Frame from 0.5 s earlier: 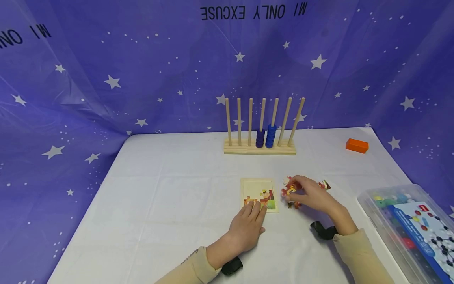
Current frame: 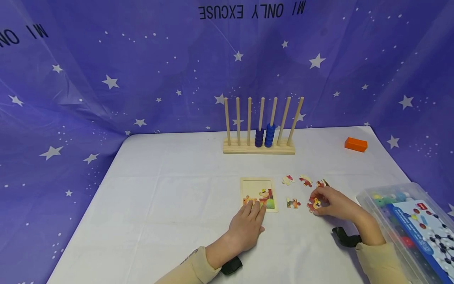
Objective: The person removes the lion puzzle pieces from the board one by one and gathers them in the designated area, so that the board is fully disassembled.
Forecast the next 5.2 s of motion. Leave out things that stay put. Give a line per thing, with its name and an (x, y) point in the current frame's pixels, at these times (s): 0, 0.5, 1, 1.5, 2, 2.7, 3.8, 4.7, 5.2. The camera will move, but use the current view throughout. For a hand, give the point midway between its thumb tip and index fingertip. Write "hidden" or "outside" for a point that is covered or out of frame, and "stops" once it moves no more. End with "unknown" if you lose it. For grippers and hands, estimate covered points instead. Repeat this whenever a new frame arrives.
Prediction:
yellow puzzle piece with brown edge: (266, 193) (266, 193) (266, 193) (267, 194) (267, 193) (282, 186) (328, 205) stops
right hand: (312, 207) (293, 196) (268, 195) (269, 196) (269, 195) (286, 190) (330, 213) (326, 208) (264, 195)

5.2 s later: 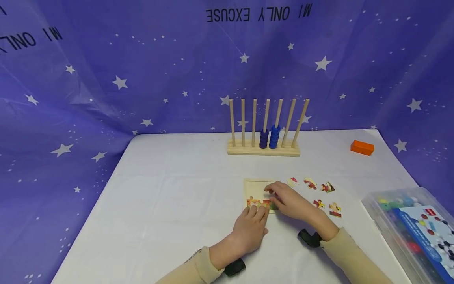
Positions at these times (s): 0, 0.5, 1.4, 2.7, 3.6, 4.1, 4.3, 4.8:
orange and green corner puzzle piece: (251, 203) (252, 203) (253, 203) (268, 201) (299, 230) stops
right hand: (267, 196) (256, 203) (256, 203) (271, 203) (302, 227) (277, 211) (269, 205) (264, 206)

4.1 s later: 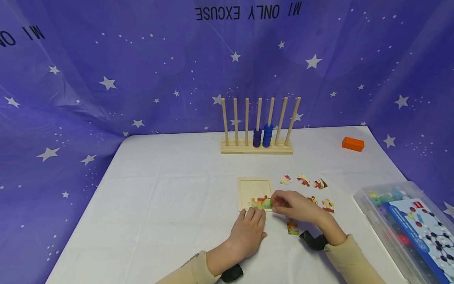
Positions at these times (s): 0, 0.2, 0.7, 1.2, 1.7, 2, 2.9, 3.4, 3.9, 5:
green and orange edge puzzle piece: (257, 204) (257, 203) (258, 204) (258, 203) (260, 204) (262, 203) (283, 202) (312, 218) (314, 222) hidden
right hand: (272, 209) (263, 204) (259, 205) (260, 206) (262, 204) (264, 203) (286, 203) (316, 217) (319, 223) (269, 205)

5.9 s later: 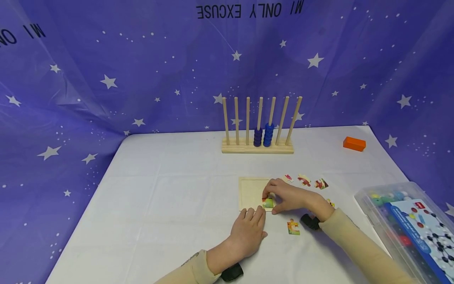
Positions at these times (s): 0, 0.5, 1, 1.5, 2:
green corner puzzle piece with red tab: (267, 203) (269, 202) (270, 202) (292, 206) (332, 225)
right hand: (267, 208) (266, 207) (269, 202) (296, 209) (334, 227)

